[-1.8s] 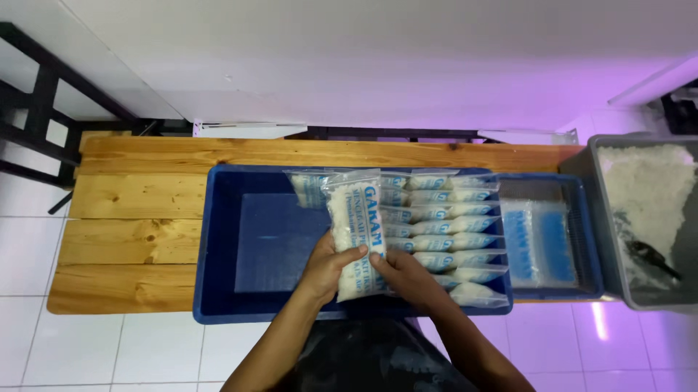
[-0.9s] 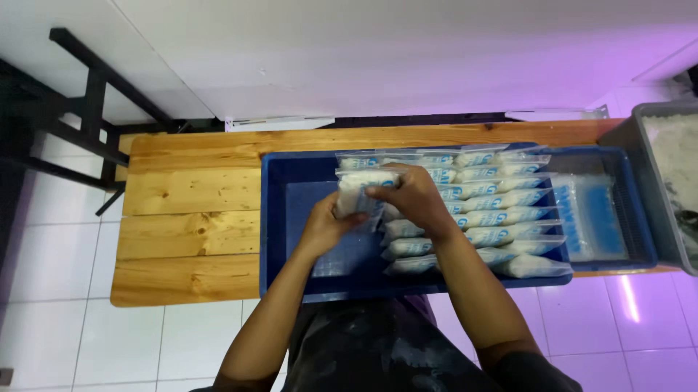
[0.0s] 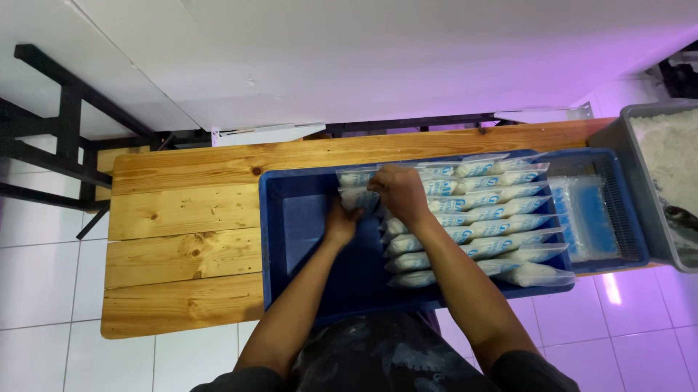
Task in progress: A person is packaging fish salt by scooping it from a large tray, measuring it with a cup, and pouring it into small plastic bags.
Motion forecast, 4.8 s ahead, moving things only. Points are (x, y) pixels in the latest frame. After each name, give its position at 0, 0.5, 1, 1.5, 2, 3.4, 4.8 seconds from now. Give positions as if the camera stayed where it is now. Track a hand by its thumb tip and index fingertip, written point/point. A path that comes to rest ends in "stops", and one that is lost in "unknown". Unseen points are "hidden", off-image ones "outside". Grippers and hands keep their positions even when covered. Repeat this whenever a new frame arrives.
clear plastic bag with blue lettering: (594, 217) (594, 217) (594, 217) (594, 217) (594, 217) (567, 212) outside
left hand: (367, 207)/(347, 196) (364, 211)/(336, 194) (406, 233)/(398, 215) (517, 237)/(510, 212) (583, 241)/(572, 216) (599, 251)/(571, 242) outside
right hand: (366, 184)/(372, 184) (368, 184)/(371, 178) (410, 220)/(411, 210) (508, 233)/(506, 225) (576, 235)/(570, 228) (547, 235)/(541, 224) outside

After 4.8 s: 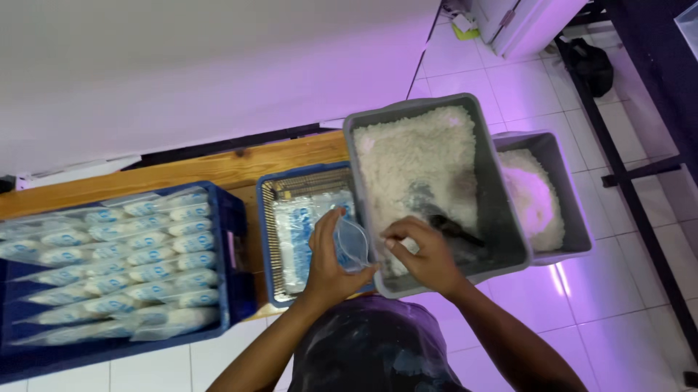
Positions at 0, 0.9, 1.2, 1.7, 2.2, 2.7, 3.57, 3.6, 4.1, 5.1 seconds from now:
clear plastic bag with blue lettering: (351, 243) (388, 244) (378, 245) (389, 245) (387, 250) (396, 242) (402, 232) (402, 232) (388, 238) (405, 239)
dark metal scoop: (453, 229) (445, 225) (439, 229) (434, 228) (402, 218) (419, 203) (428, 215) (429, 215) (447, 233) (438, 199)
left hand: (379, 266)/(339, 209) (414, 250)/(387, 211) (410, 249)/(372, 214) (415, 244)/(376, 214) (411, 248)/(373, 222) (418, 242)/(386, 217) (426, 233)/(393, 204) (425, 232)/(392, 205) (413, 237)/(376, 212) (427, 243)/(393, 215)
right hand: (386, 241)/(383, 235) (455, 217)/(452, 211) (461, 231)/(462, 234) (455, 235)/(460, 236) (419, 221)/(417, 219) (440, 208)/(438, 202) (460, 209)/(450, 201) (464, 208)/(452, 200) (467, 231)/(470, 230) (469, 195)/(459, 189)

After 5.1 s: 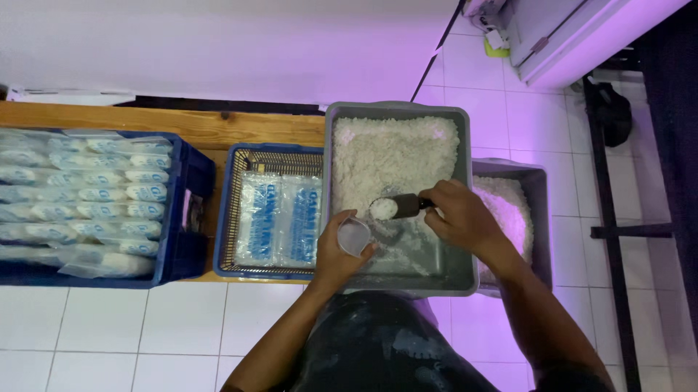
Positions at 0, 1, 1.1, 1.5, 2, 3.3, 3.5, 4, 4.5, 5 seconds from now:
clear plastic bag with blue lettering: (354, 237) (340, 235) (337, 234) (335, 238) (338, 241) (359, 242) (352, 245) (345, 249) (344, 249) (354, 245)
dark metal scoop: (399, 206) (404, 254) (377, 267) (359, 221) (404, 221) (369, 235) (365, 236) (411, 211) (377, 201) (399, 211)
left hand: (375, 246)/(350, 211) (363, 238)/(336, 208) (362, 237)/(334, 207) (360, 239)/(332, 210) (363, 245)/(337, 215) (378, 251)/(359, 215) (371, 252)/(353, 214) (364, 256)/(341, 224) (365, 255)/(344, 226) (372, 255)/(353, 222)
right hand: (427, 209)/(420, 201) (416, 258)/(422, 253) (392, 270)/(397, 269) (368, 233)/(373, 232) (419, 230)/(424, 227) (393, 235)/(378, 221) (392, 232)/(381, 223) (428, 217)/(430, 212) (391, 209)/(392, 206) (428, 210)/(420, 204)

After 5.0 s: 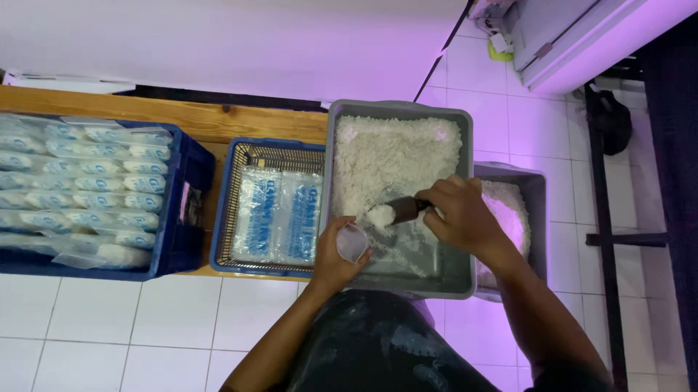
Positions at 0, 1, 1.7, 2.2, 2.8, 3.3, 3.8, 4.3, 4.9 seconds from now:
dark metal scoop: (399, 210) (405, 221) (382, 192) (378, 227) (404, 217) (368, 211) (383, 211) (369, 238) (403, 216)
left hand: (370, 254)/(352, 220) (362, 255)/(344, 224) (369, 258)/(346, 225) (377, 250)/(355, 217) (376, 269)/(354, 220) (375, 263)/(359, 226) stops
right hand: (429, 211)/(421, 204) (419, 231)/(423, 228) (397, 202)/(397, 194) (403, 228)/(396, 217) (431, 229)/(426, 223) (380, 219)/(379, 225) (403, 220)/(400, 209) (388, 241)/(386, 233) (419, 226)/(423, 219)

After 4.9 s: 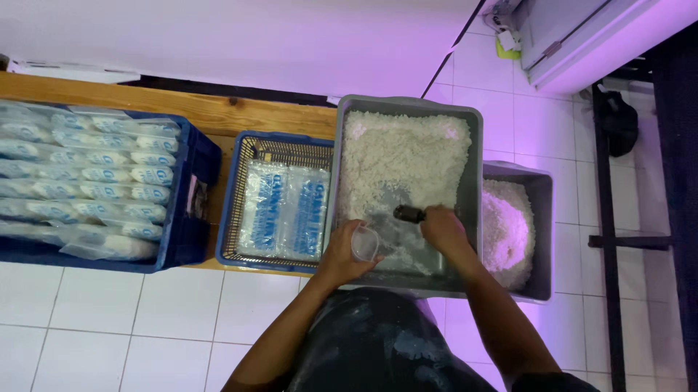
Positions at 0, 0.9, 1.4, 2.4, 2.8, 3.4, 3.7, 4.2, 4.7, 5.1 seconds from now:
dark metal scoop: (409, 213) (398, 204) (373, 239) (374, 189) (387, 197) (378, 234) (381, 234) (401, 219) (388, 253) (366, 208)
right hand: (425, 224)/(429, 217) (421, 207)/(415, 196) (388, 241)/(393, 238) (389, 198)/(387, 190) (406, 203)/(401, 194) (398, 242)/(398, 236) (402, 233)/(398, 231) (424, 227)/(417, 217) (394, 256)/(396, 258) (377, 217)/(381, 215)

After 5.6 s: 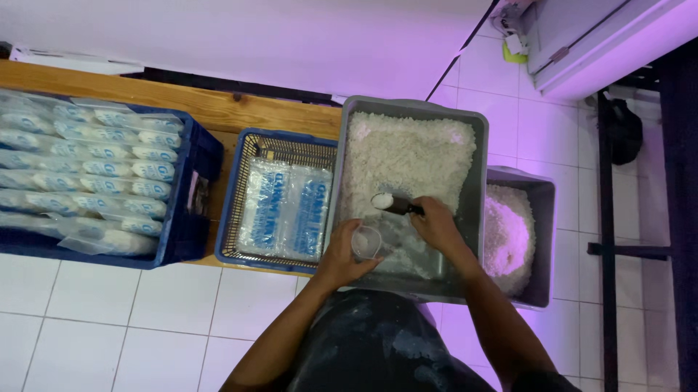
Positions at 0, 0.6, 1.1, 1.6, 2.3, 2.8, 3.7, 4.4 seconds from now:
dark metal scoop: (396, 204) (383, 233) (408, 213) (370, 195) (406, 216) (379, 236) (363, 206) (404, 213)
right hand: (414, 214)/(413, 203) (407, 235)/(400, 229) (435, 218)/(433, 207) (382, 206)/(383, 200) (430, 225)/(427, 211) (401, 239)/(397, 234) (375, 208)/(376, 209) (426, 221)/(423, 209)

